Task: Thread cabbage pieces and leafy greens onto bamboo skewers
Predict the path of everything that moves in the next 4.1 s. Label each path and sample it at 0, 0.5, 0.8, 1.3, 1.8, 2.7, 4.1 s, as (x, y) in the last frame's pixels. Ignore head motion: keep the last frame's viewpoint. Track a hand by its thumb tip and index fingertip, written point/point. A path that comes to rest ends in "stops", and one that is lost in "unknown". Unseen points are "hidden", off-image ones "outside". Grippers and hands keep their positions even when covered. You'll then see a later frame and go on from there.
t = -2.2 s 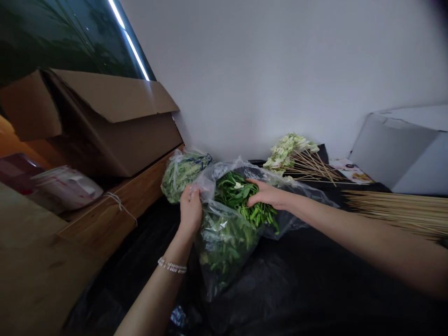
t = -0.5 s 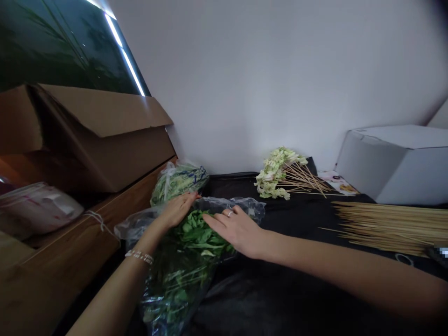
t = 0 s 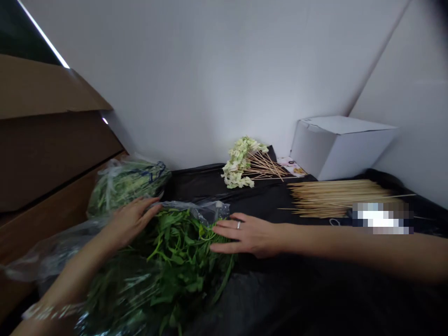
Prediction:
clear plastic bag of leafy greens: (150, 266) (134, 253) stops
bamboo skewer: hidden hidden hidden (300, 206) (259, 191) (261, 202) (263, 203)
leafy green sprig: hidden hidden hidden hidden hidden (216, 211) (225, 220)
left hand: (159, 207)/(159, 201) (219, 279)/(228, 260) (196, 263)/(211, 246) unknown
right hand: (242, 245)/(214, 248) (290, 209)/(290, 211) (289, 203)/(288, 206) (278, 205)/(279, 208) (235, 190)/(232, 193) (240, 196)/(237, 199) (238, 198)/(243, 209)

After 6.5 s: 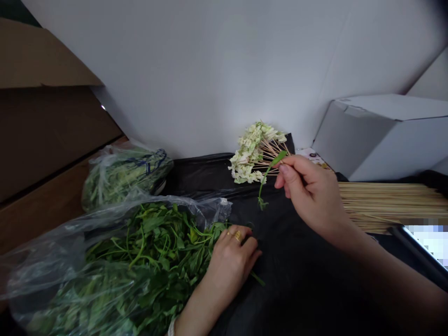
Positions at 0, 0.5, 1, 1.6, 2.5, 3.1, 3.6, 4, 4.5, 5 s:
bamboo skewer: (311, 175) (312, 180) (305, 181) (304, 185) (280, 207) (277, 209) (274, 211) (278, 219) (292, 189) (295, 187)
leafy green sprig: (266, 175) (260, 181) (255, 184) (256, 189) (241, 218) (239, 220) (238, 223) (237, 226) (250, 198) (254, 196)
leafy green sprig: hidden hidden hidden (222, 219) (215, 221) (216, 222) (217, 224) (227, 227) (242, 195) (246, 191)
left hand: (256, 250)/(257, 248) (244, 246)/(247, 243) (244, 245)/(249, 244) (217, 215)/(212, 207) (217, 215)/(214, 208) (219, 216)/(214, 209) (219, 216)/(216, 213) (230, 223)/(226, 220) (240, 234)/(239, 231) (234, 228)/(236, 229)
right hand: (282, 168)/(276, 178) (278, 171)/(271, 181) (273, 176)/(268, 185) (272, 180)/(267, 189) (251, 211)/(243, 214) (249, 212)/(240, 214) (247, 213)/(238, 218) (242, 220)/(237, 228) (263, 188)/(256, 188) (266, 183)/(258, 183)

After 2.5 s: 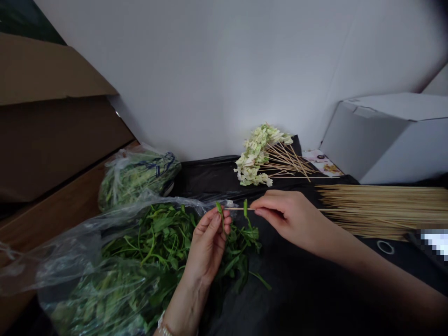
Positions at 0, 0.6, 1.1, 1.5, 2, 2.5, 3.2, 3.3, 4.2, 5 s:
bamboo skewer: (287, 209) (284, 211) (281, 213) (285, 221) (299, 191) (302, 190) (270, 212) (270, 215) (276, 210) (281, 213)
leafy green sprig: (248, 219) (246, 221) (245, 224) (243, 227) (257, 200) (261, 198) (247, 208) (247, 210) (249, 217) (251, 218)
leafy green sprig: (223, 222) (223, 222) (224, 224) (234, 227) (249, 197) (252, 193) (242, 199) (242, 202) (242, 207) (244, 210)
leafy green sprig: hidden hidden hidden hidden hidden hidden (240, 225) (239, 225) (232, 217) (227, 218)
left hand: (224, 216)/(221, 209) (226, 217)/(222, 210) (226, 217)/(223, 214) (237, 224)/(233, 221) (246, 235)/(246, 233) (240, 229)/(243, 230) (241, 224)/(238, 225) (241, 225)/(238, 226) (235, 220)/(232, 210) (231, 220)/(225, 216)
right hand: (257, 213)/(249, 215) (256, 214)/(247, 215) (254, 215)/(245, 220) (249, 221)/(244, 229) (269, 190)/(262, 190) (273, 185)/(265, 185) (247, 219)/(251, 214) (244, 225)/(246, 222) (253, 210)/(250, 213) (259, 211)/(255, 217)

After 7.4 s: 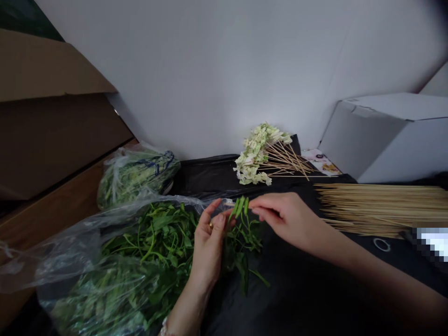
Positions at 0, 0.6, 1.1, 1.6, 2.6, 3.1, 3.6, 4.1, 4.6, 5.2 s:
bamboo skewer: (283, 208) (309, 178) (325, 168) (277, 212) (277, 216) (308, 178) (302, 182) (306, 180) (277, 213) (277, 213)
leafy green sprig: (246, 217) (264, 185) (290, 183) (251, 219) (248, 224) (264, 178) (258, 186) (265, 186) (252, 222) (252, 221)
leafy green sprig: (239, 213) (261, 180) (287, 179) (243, 217) (240, 221) (258, 174) (254, 180) (260, 183) (245, 220) (243, 219)
leafy green sprig: (232, 216) (247, 176) (262, 161) (236, 217) (235, 220) (249, 171) (241, 176) (246, 176) (238, 221) (237, 221)
leafy green sprig: hidden hidden (227, 219) (224, 217) (228, 220) (241, 180) (234, 185) (240, 182) (232, 223) (231, 223)
left hand: (228, 215)/(223, 203) (253, 242)/(262, 244) (226, 217)/(226, 208) (225, 215)/(224, 209) (230, 219)/(229, 213) (236, 221)/(237, 215) (247, 238)/(256, 235) (221, 215)/(215, 211) (223, 215)/(220, 210) (226, 217)/(222, 211)
right hand: (257, 209)/(249, 213) (281, 173)/(273, 174) (300, 160)/(291, 161) (263, 212)/(256, 221) (256, 216)/(248, 223) (281, 176)/(272, 172) (278, 178)/(268, 175) (284, 178)/(272, 179) (263, 214)/(255, 223) (260, 214)/(252, 222)

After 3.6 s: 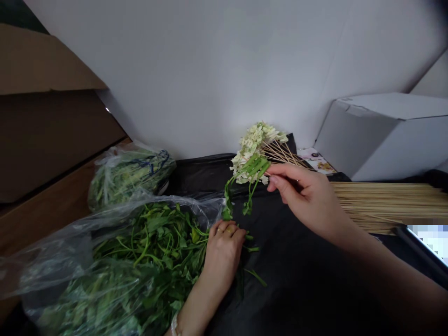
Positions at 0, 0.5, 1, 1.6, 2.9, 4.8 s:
bamboo skewer: (298, 181) (301, 180) (273, 213) (273, 213) (244, 187) hidden
leafy green sprig: (253, 186) (261, 186) (248, 222) (248, 222) (214, 204) hidden
leafy green sprig: (250, 180) (256, 182) (241, 220) (239, 219) (207, 199) hidden
leafy green sprig: (237, 175) (242, 176) (234, 222) (233, 221) (201, 199) hidden
leafy green sprig: (230, 185) (235, 182) (228, 224) (227, 223) (198, 201) hidden
leafy green sprig: hidden (213, 211) (217, 215) (219, 215) (194, 200) hidden
left hand: (243, 237)/(252, 235) (217, 216)/(211, 211) (219, 216)/(215, 210) (221, 218)/(218, 211) (209, 214)/(208, 203) (248, 233)/(244, 214)
right hand: (274, 178)/(263, 175) (280, 177)/(268, 178) (259, 214)/(251, 223) (256, 214)/(248, 222) (269, 188)/(262, 193) unknown

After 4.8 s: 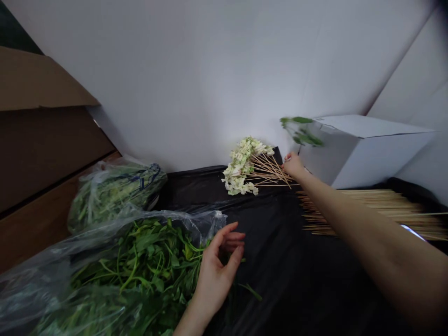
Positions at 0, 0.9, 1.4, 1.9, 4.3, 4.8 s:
bamboo skewer: hidden hidden hidden hidden (426, 259) (282, 224)
leafy green sprig: hidden hidden hidden hidden (234, 240) (220, 235)
skewer of cabbage pieces: hidden hidden (276, 157) (291, 166) stops
left hand: (242, 245)/(237, 226) (239, 243)/(240, 233) (244, 249)/(250, 244) (241, 249)/(247, 243) (238, 241)/(233, 232) (219, 233)/(220, 226)

